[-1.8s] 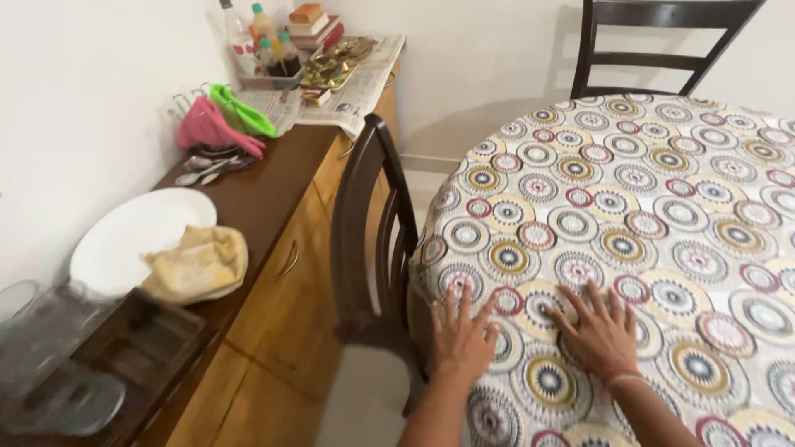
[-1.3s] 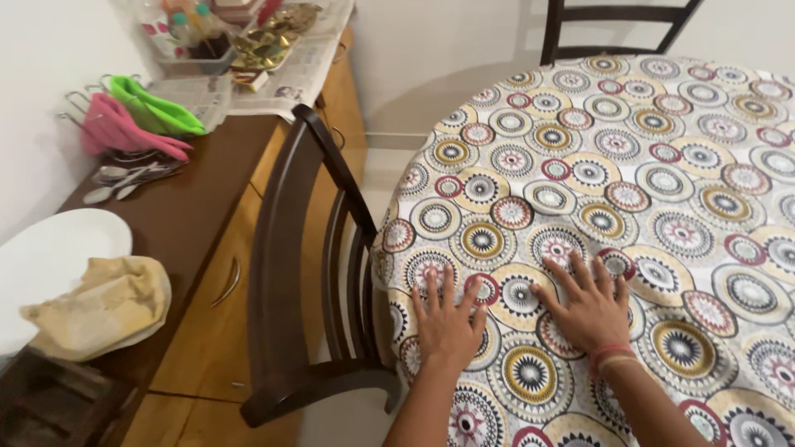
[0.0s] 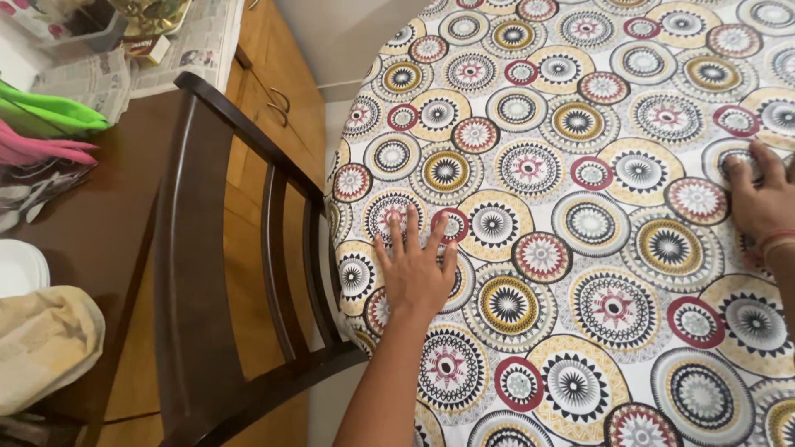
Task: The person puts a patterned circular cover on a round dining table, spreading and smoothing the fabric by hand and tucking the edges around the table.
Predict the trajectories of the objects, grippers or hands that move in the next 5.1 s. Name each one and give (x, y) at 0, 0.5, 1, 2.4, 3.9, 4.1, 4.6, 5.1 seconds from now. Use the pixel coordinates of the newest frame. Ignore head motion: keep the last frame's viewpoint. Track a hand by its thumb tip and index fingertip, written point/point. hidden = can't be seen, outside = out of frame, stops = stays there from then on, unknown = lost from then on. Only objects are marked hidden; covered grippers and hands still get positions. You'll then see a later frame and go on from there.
round tablecloth with circle pattern: (652, 130) (650, 137) (663, 131) (765, 250) (747, 204) (736, 197) (717, 188) (739, 170)
left hand: (451, 245)/(443, 214) (454, 247)/(443, 212) (432, 285)/(411, 249) (443, 373)/(400, 344) (505, 317)/(483, 272) (441, 277)/(418, 243) (394, 240)/(369, 209) (484, 220)/(468, 189)
right hand: (731, 163)/(758, 144) (717, 224)/(740, 180) (677, 242)/(702, 213) outside (514, 335)/(523, 295) (546, 303)/(553, 277) (761, 311)/(774, 315) (571, 226)/(591, 194)

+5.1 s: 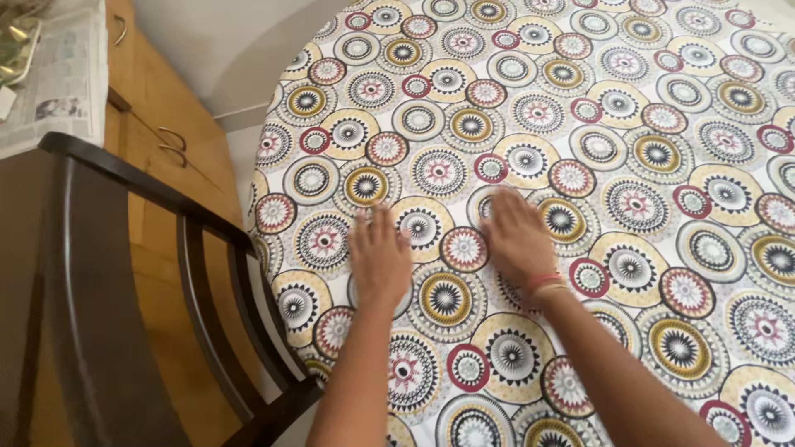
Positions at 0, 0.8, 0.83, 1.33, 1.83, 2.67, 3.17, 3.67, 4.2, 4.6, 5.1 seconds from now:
round tablecloth with circle pattern: (596, 155) (599, 148) (594, 148) (594, 151) (592, 148) (572, 136) (575, 142) (550, 147) (492, 133) (526, 138) (578, 135)
left hand: (410, 230)/(389, 204) (408, 200)/(384, 173) (424, 195)/(403, 167) (360, 182)/(344, 160) (332, 190)/(315, 168) (339, 188)/(323, 165) (335, 188)/(319, 168) (338, 186)/(321, 164) (331, 180)/(311, 155) (330, 181)/(308, 157) (301, 218)/(263, 205)
right hand: (484, 222)/(495, 190) (593, 207)/(594, 197) (567, 200)/(569, 188) (628, 174)/(639, 167) unknown

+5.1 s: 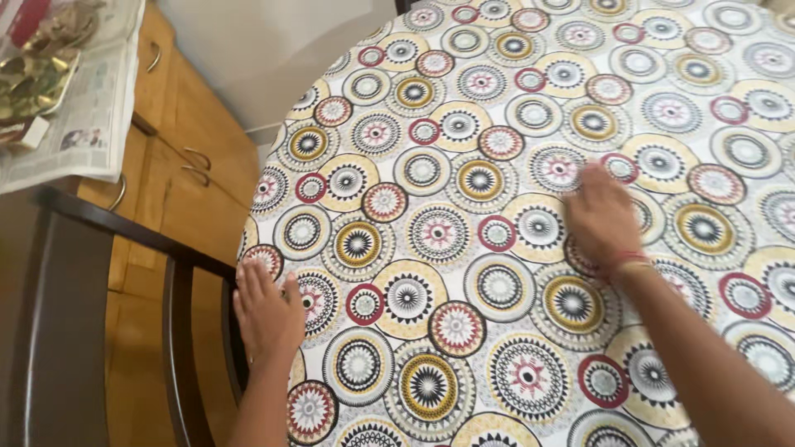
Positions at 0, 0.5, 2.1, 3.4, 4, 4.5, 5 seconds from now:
round tablecloth with circle pattern: (615, 205) (632, 208) (644, 239) (653, 274) (642, 274) (662, 253) (644, 234)
left hand: (290, 275)/(254, 257) (288, 285)/(249, 270) (342, 369)/(320, 332) outside/(349, 411) (453, 412)/(411, 370) (482, 369)/(467, 324) (544, 356)/(523, 306)
right hand: (566, 203)/(579, 184) outside unknown

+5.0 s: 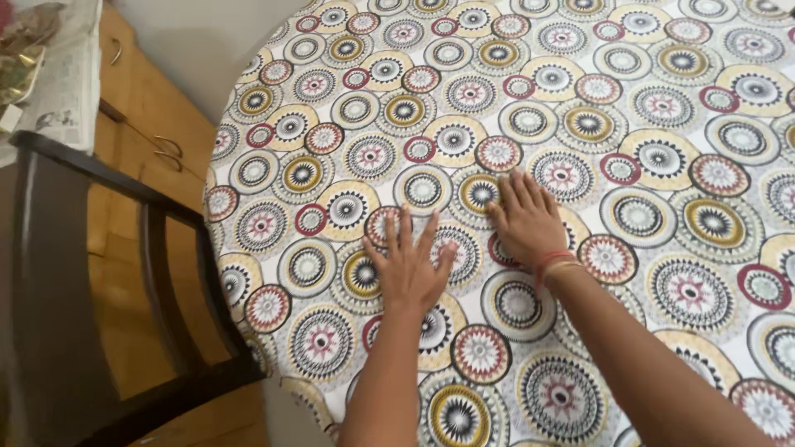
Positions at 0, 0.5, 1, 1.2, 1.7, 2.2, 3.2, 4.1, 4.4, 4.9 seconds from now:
left hand: (452, 245)/(435, 210) (454, 248)/(432, 214) (438, 248)/(418, 214) (405, 278)/(390, 247) (321, 281)/(293, 267) (374, 326)/(346, 290) (379, 337)/(351, 302) (292, 331)/(320, 318) (283, 334)/(304, 321) (273, 349)/(286, 354)
right hand: (493, 206)/(507, 175) (671, 168)/(727, 153) (784, 256)/outside (743, 268)/(783, 268) (664, 235)/(678, 224) (640, 286)/(669, 252) (508, 298)/(509, 262) stops

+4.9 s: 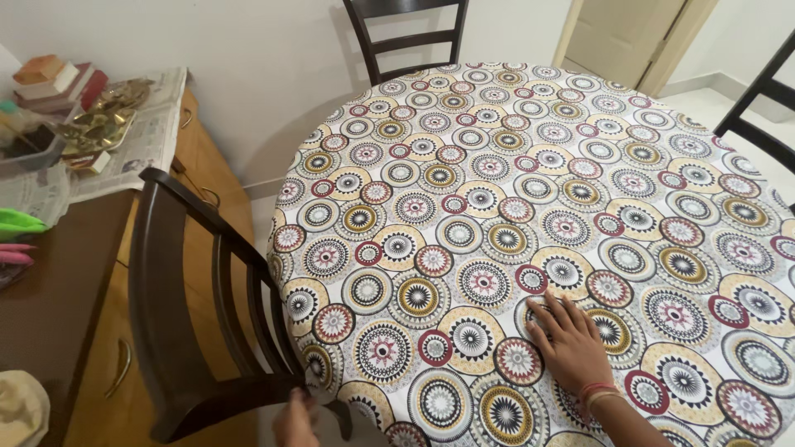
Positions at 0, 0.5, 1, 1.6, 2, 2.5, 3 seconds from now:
left hand: (297, 387)/(306, 395) (312, 376)/(321, 375) (374, 353)/(351, 326) (413, 367)/(394, 330) (404, 376)/(385, 341) (384, 396)/(363, 363) (390, 388)/(369, 358)

